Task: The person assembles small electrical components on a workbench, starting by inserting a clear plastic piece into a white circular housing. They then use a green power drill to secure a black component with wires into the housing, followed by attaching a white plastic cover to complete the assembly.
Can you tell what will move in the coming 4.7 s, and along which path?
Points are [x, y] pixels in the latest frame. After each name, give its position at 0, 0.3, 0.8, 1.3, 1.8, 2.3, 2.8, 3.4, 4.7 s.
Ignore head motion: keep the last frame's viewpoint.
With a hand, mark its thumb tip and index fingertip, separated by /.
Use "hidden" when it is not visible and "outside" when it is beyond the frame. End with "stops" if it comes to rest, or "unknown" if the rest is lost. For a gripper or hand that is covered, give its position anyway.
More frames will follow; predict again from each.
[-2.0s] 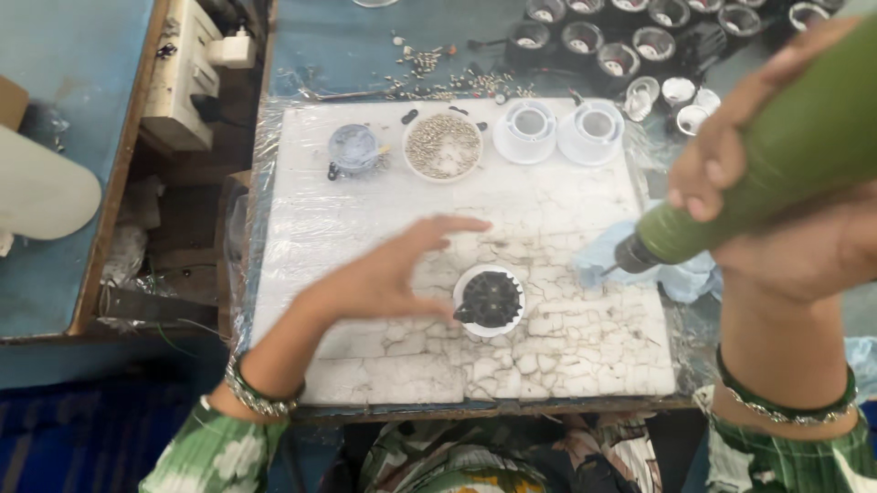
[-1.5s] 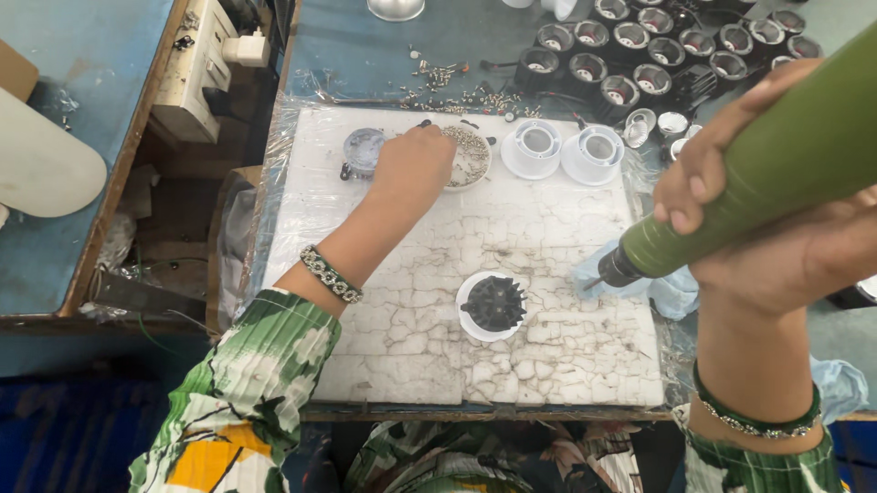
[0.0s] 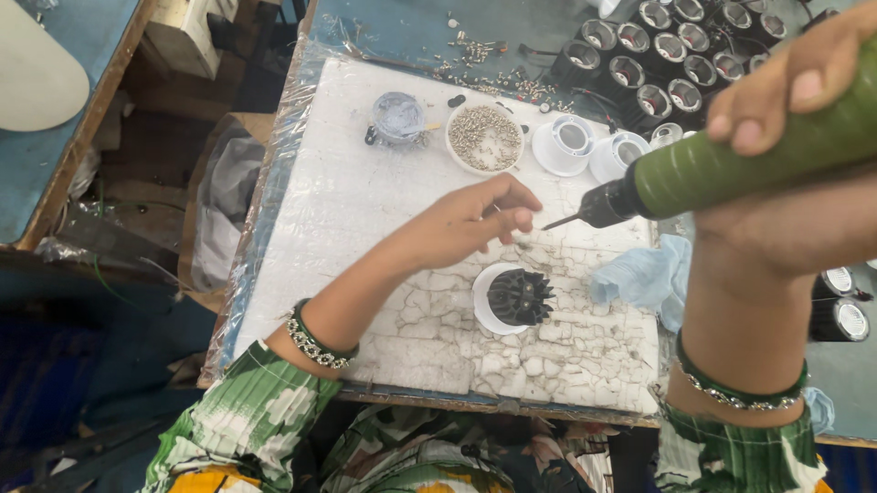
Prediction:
green electric screwdriver: [747, 157] [786, 215] [800, 241] [775, 236] [773, 233] [784, 234] [796, 254] [808, 252] [771, 165]
black finned light with white housing: [514, 297] [514, 297] [506, 280] [475, 251] [478, 253] [510, 268] [516, 276] [526, 285] [499, 297]
left hand: [526, 223]/[533, 213] [475, 310]/[551, 238] [490, 322]/[527, 242] [494, 296]/[462, 220] [465, 298]/[479, 208] [538, 324]/[539, 220] [573, 262]/[540, 269] [560, 238]/[537, 264] [513, 242]/[502, 264]
right hand: outside/[817, 58] outside/[856, 112] outside/[861, 156] outside/[833, 154] outside/[817, 166] outside/[830, 171] outside/[840, 188] outside/[747, 216] [846, 246]/[632, 198]

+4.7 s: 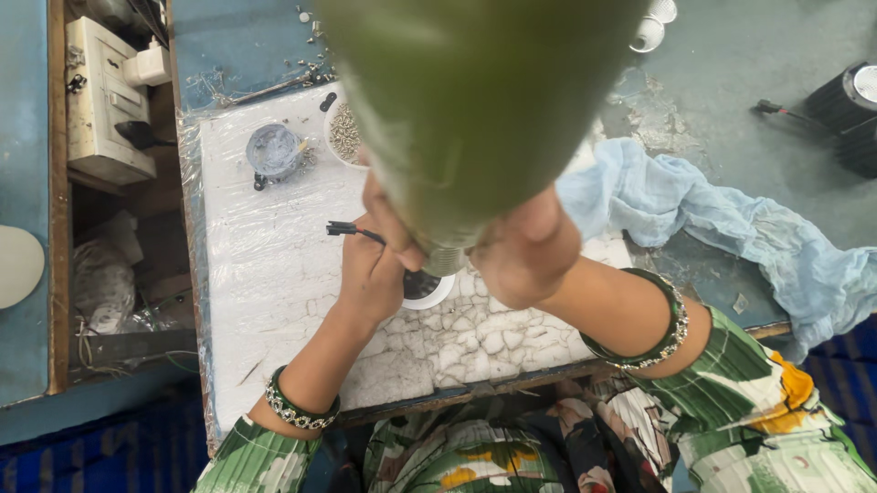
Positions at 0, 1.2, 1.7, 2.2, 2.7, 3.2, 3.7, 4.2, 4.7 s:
green electric screwdriver: [466, 96] [214, 226] [219, 124] [231, 126] [682, 90] [640, 151] [637, 155] [636, 151] [621, 154]
black finned light with white housing: [423, 283] hidden [417, 291] [427, 304] [401, 251] [412, 259] [419, 255] stops
left hand: [406, 228]/[415, 250] [432, 244]/[433, 209] [402, 245]/[412, 215] [432, 253]/[440, 238] [435, 277]/[416, 225] [410, 201]/[434, 233] stops
right hand: [533, 184]/[390, 182] [398, 266]/[365, 209] [461, 214]/[346, 132] [508, 223]/[380, 143] [777, 180]/[571, 51] [683, 261]/[524, 125] [654, 252]/[516, 124] [632, 265]/[508, 127] [627, 264]/[480, 157]

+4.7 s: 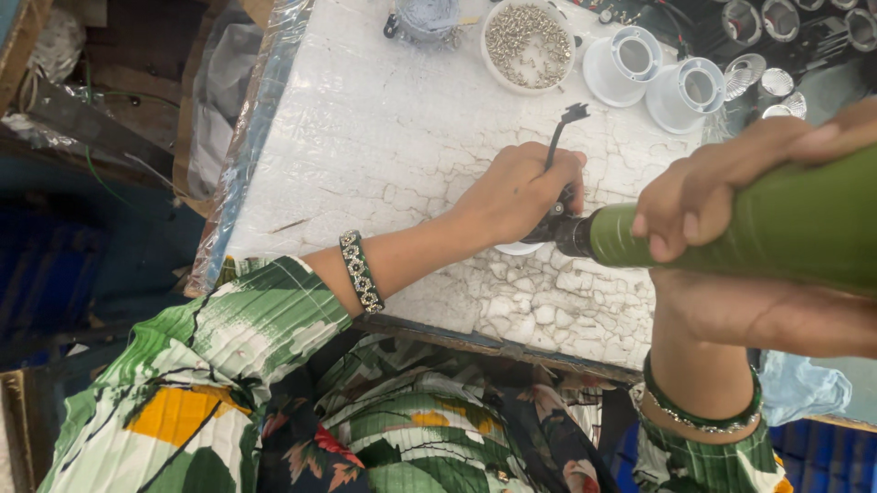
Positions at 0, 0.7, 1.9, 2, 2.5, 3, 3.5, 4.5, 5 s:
green electric screwdriver: [761, 226] [795, 188] hidden hidden outside stops
black finned light with white housing: [543, 223] [536, 227] [530, 284] [533, 283] outside outside stops
black LED module with wire: hidden hidden outside outside outside outside [870, 252] [543, 200] [540, 196]
left hand: [575, 155]/[565, 206] [576, 167]/[570, 210] [559, 242]/[553, 266] [561, 238]/[567, 243] [570, 243]/[569, 241] [580, 257]/[584, 250] [602, 249]/[593, 240] [551, 150]/[573, 126] [511, 237]/[549, 178]
right hand: outside/[784, 162] outside/[801, 139] [658, 250]/[566, 202] [675, 259]/[579, 212] outside outside outside [538, 246]/[554, 165] [607, 76]/outside

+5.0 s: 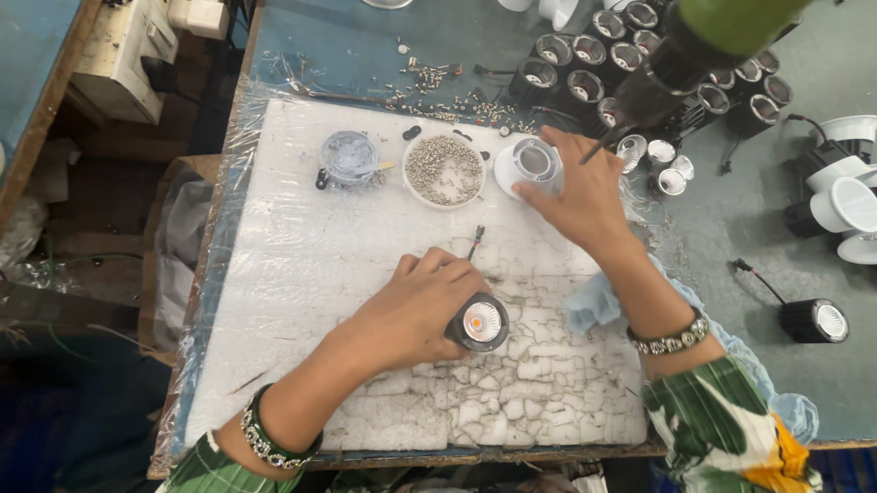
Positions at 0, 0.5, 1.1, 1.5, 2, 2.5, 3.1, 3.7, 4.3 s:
black LED module with wire: [478, 322] [485, 309] [503, 361] [508, 344] [491, 348] [531, 351] [496, 360] [494, 360] [489, 361]
white circular housing: [529, 167] [551, 299] [474, 394] [474, 394] [474, 394] [466, 363] [457, 368] [450, 364] hidden
left hand: [460, 361]/[485, 299] [479, 359]/[492, 283] [487, 386]/[518, 322] [504, 360]/[526, 300] [414, 350]/[396, 265] [453, 389]/[505, 302] [501, 408]/[464, 293] [482, 412]/[460, 293] [512, 436]/[478, 290]
right hand: [518, 193]/[549, 130] [544, 328]/[569, 254] [549, 369]/[521, 319] [554, 347]/[510, 326] [497, 386]/[504, 315] [531, 385]/[546, 318] [494, 393]/[510, 324] [493, 395]/[503, 325] [496, 399]/[500, 325]

